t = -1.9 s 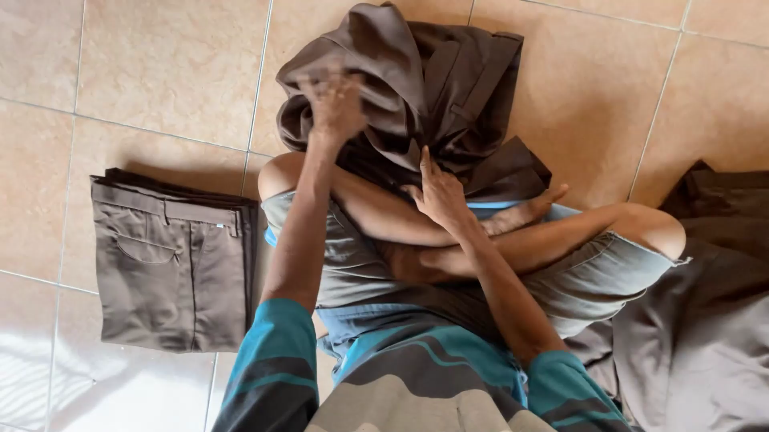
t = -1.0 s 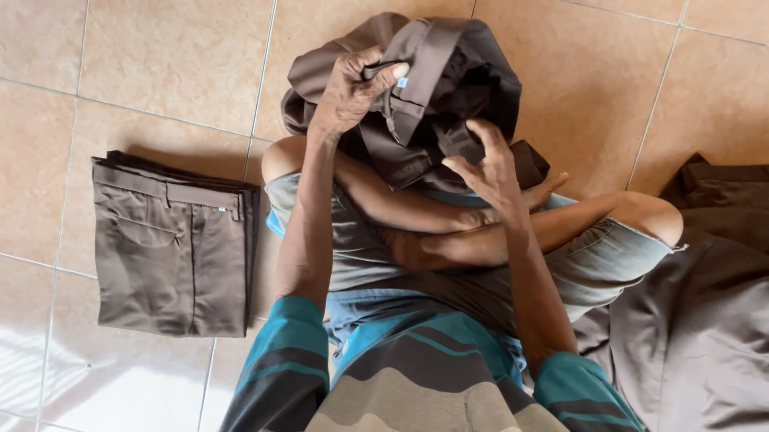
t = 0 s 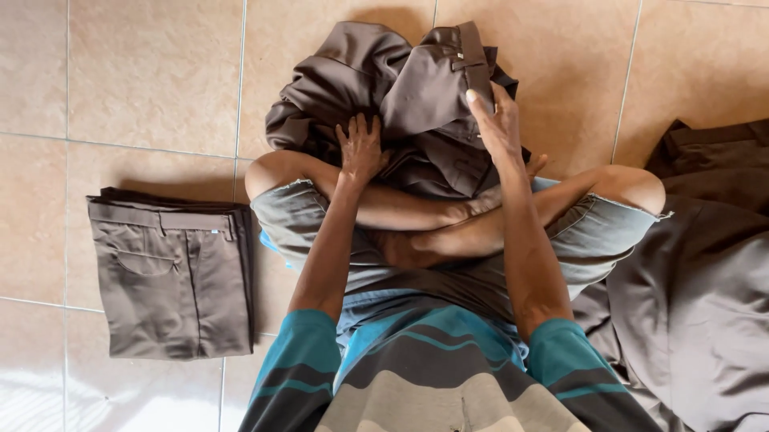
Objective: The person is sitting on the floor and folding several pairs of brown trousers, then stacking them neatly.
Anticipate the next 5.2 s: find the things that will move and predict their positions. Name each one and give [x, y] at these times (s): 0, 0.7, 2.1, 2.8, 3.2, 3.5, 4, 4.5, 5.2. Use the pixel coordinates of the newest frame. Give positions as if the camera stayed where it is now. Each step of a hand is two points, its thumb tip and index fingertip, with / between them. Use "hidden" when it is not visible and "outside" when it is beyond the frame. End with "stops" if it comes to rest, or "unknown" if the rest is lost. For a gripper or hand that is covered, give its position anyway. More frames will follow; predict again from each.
brown trousers: [396, 108] [391, 106] [377, 107] [375, 109] [388, 90] [391, 98] [377, 104] [364, 109] [369, 106]
left hand: [388, 155]/[376, 117] [387, 160]/[377, 122] [384, 111]/[387, 113] [311, 70]/[315, 94] [435, 98]/[426, 83] [421, 123]/[417, 121] [429, 111]/[438, 100] [429, 145]/[431, 117] [408, 116]/[425, 110]
right hand: [468, 91]/[479, 77] [456, 114]/[460, 116] [439, 120]/[432, 97] [477, 160]/[474, 148] [451, 150]/[469, 131] [442, 156]/[457, 160] [446, 144]/[448, 140] [447, 133]/[445, 119] [450, 136]/[451, 128]

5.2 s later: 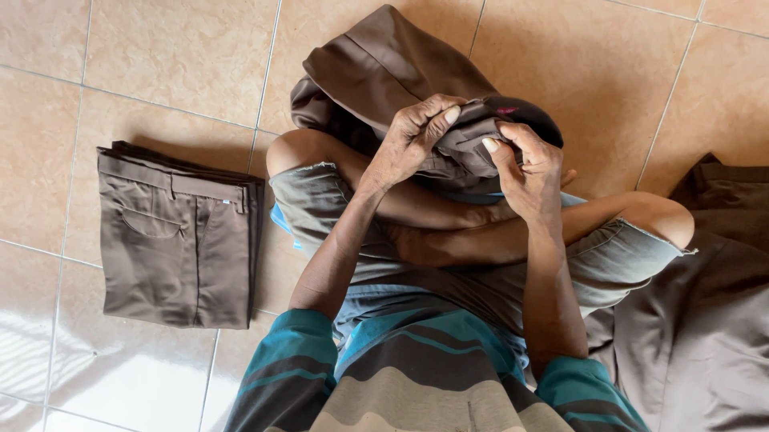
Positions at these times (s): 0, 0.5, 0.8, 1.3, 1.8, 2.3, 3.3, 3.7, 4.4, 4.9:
brown trousers: [415, 96] [420, 97] [427, 97] [438, 83] [457, 90] [469, 77] [479, 70] [477, 91] [477, 103] [478, 108]
left hand: [457, 113]/[475, 109] [485, 86]/[471, 71] [477, 33]/[466, 3] [289, 45]/[286, 56] [274, 14]/[270, 25] outside/[256, 10] [253, 71]/[254, 81] [252, 70]/[251, 81] [246, 71]/[246, 82] [246, 74]/[244, 82]
right hand: [492, 139]/[494, 132] [414, 179]/[411, 176] [403, 142]/[393, 133] [564, 119]/[586, 107] [539, 126]/[525, 95] [509, 141]/[518, 118] [511, 131]/[506, 114] [503, 109]/[509, 86] [518, 161]/[511, 157] [494, 184]/[491, 178]

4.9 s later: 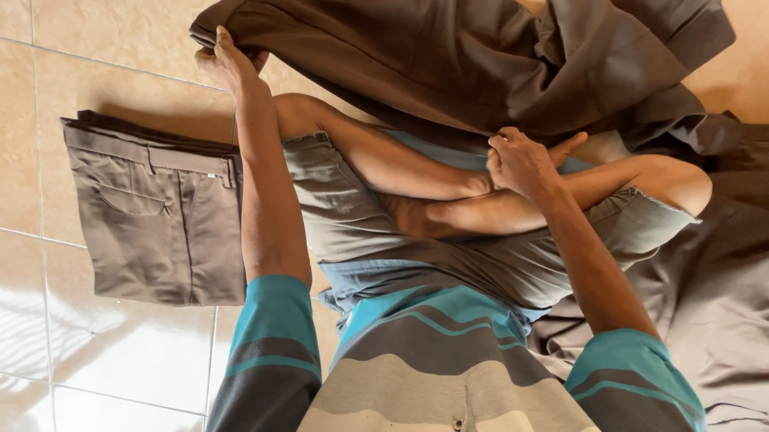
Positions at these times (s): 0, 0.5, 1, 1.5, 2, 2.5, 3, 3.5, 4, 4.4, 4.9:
brown trousers: [481, 66] [477, 67] [478, 43] [488, 43] [497, 13] [417, 23] outside [427, 17] [420, 17] [407, 6] [412, 4]
left hand: [217, 30]/[217, 40] [216, 32]/[217, 42] [215, 39]/[212, 51] [362, 36]/outside [434, 33]/[455, 16] outside outside [304, 68]/[309, 58] [368, 87]/[367, 49] [363, 69]/[357, 25] [431, 85]/[408, 30]
right hand: [496, 151]/[493, 145] [512, 143]/[509, 140] [555, 109]/[552, 106] [547, 88]/[537, 94] [519, 55]/[517, 49] [513, 81]/[525, 78] outside [529, 116]/[527, 101] [564, 93]/[586, 84] [558, 87]/[574, 85] [540, 61]/[544, 55]

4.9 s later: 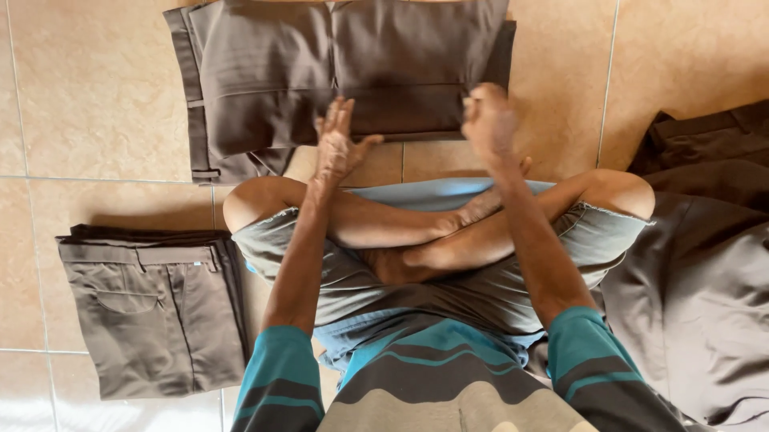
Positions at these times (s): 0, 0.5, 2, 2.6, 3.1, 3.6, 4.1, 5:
brown trousers: [348, 78] [349, 81] [345, 85] [336, 86] [344, 78] [347, 81] [347, 85] [362, 90]
left hand: [383, 139]/[352, 99] [316, 106]/[309, 109] [391, 139]/[401, 145] [365, 116]/[395, 124] [338, 129]/[339, 136] [323, 131]/[323, 139] [326, 126]/[321, 122] [308, 141]/[315, 139]
right hand: [473, 103]/[474, 97] [489, 112]/[514, 108] [491, 78]/[493, 77] outside/[508, 2] [498, 100]/[508, 97] [499, 107]/[510, 107] [507, 101]/[514, 105] [522, 96]/[525, 105]

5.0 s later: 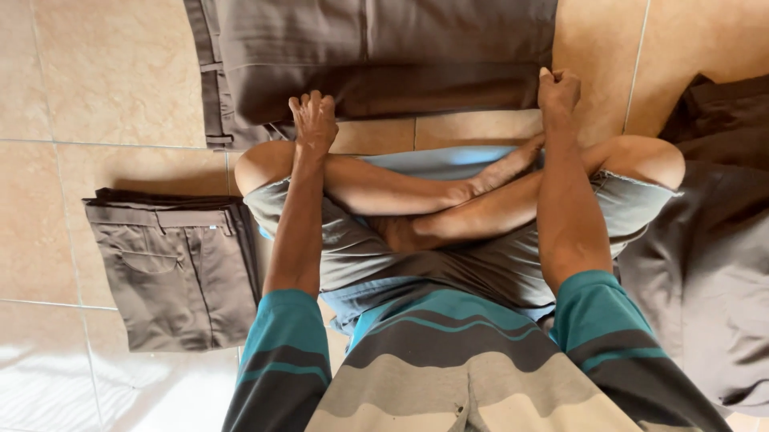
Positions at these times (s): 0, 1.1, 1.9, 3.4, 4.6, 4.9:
brown trousers: [375, 60] [380, 51] [384, 52] [340, 51] [377, 57] [380, 57]
left hand: [319, 113]/[325, 110] [373, 115]/[367, 80] [388, 136]/[385, 103] [402, 144]/[402, 112] [463, 92]/[451, 87] [391, 100]/[379, 91]
right hand: [545, 67]/[547, 77] [547, 72]/[546, 81] [554, 74]/[571, 76] [465, 41]/[484, 48] [546, 87]/[559, 78] [558, 66]/[570, 63]

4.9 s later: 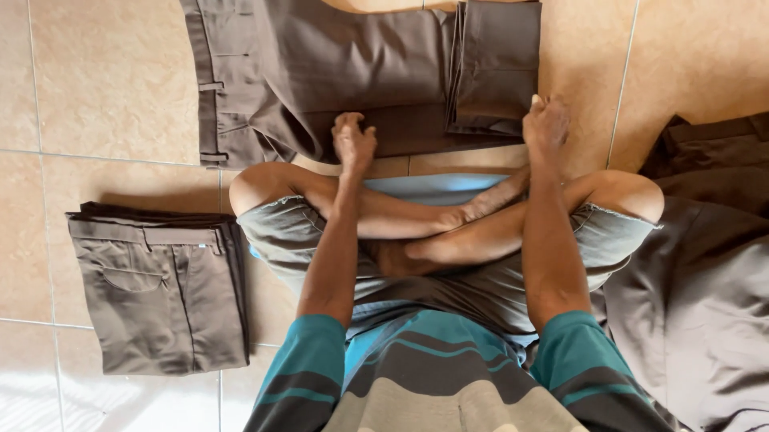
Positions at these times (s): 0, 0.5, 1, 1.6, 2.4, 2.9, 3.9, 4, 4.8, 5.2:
brown trousers: [367, 84] [357, 87] [321, 87] [388, 87] [378, 84] [370, 82] [379, 80] [379, 78] [369, 84] [388, 82]
left hand: [377, 124]/[365, 116] [471, 100]/[451, 100] [325, 129]/[312, 126] [383, 132]/[360, 105] [395, 116]/[387, 112] [383, 123]/[376, 122] [382, 121]/[377, 121] [380, 120]/[376, 120] [386, 120]/[374, 103] [405, 116]/[402, 107]
right hand: [535, 99]/[545, 97] [525, 106]/[533, 112] [449, 81]/[464, 87] [563, 94]/[581, 97] [543, 91]/[559, 97] [533, 92]/[547, 93] [553, 38]/[563, 26] [591, 26]/[581, 18] [525, 103]/[550, 96] [572, 63]/[579, 70]

